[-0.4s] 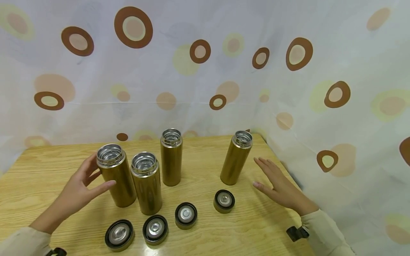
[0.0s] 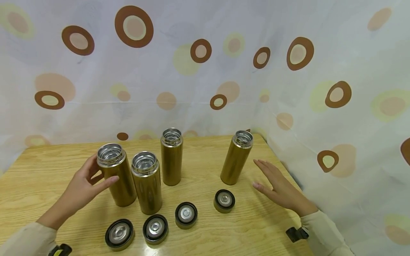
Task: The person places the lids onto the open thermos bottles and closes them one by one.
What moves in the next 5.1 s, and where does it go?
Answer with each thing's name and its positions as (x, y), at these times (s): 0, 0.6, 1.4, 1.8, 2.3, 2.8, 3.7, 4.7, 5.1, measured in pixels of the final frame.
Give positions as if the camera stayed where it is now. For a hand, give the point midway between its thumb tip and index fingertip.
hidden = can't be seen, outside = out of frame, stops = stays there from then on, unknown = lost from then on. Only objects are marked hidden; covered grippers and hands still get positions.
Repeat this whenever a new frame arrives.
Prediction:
right hand: (257, 171) (255, 171) (223, 180) (195, 196) (168, 214) (146, 223) (118, 233) (122, 233) (123, 234)

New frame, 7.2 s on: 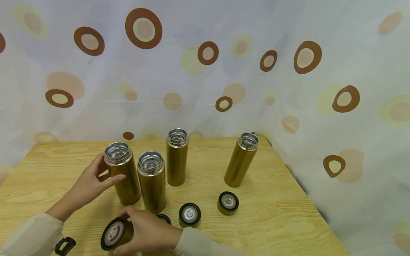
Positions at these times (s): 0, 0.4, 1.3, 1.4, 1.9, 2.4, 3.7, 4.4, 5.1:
gold and black thermos lid: (117, 233) (126, 232) (146, 186) (145, 177) (128, 149) (117, 139) (116, 146) stops
right hand: (124, 228) (132, 225) (146, 177) (145, 168) (134, 147) (119, 136) (121, 151) (119, 145) (118, 148)

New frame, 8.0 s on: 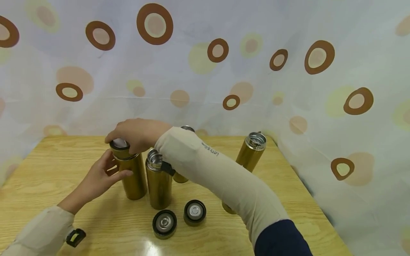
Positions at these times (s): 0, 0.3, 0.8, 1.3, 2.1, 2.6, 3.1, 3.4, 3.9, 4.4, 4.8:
right hand: (128, 147) (127, 147) (128, 146) (129, 147) (111, 142) (125, 147) (123, 147) (123, 147) (124, 146) (122, 144) (118, 147)

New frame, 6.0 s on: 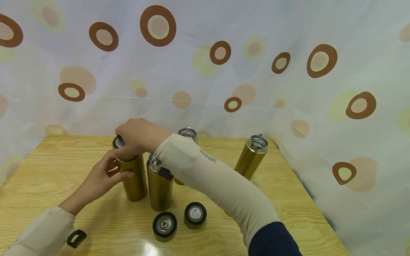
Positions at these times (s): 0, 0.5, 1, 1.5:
right hand: (128, 149) (124, 146) (119, 143) (130, 148)

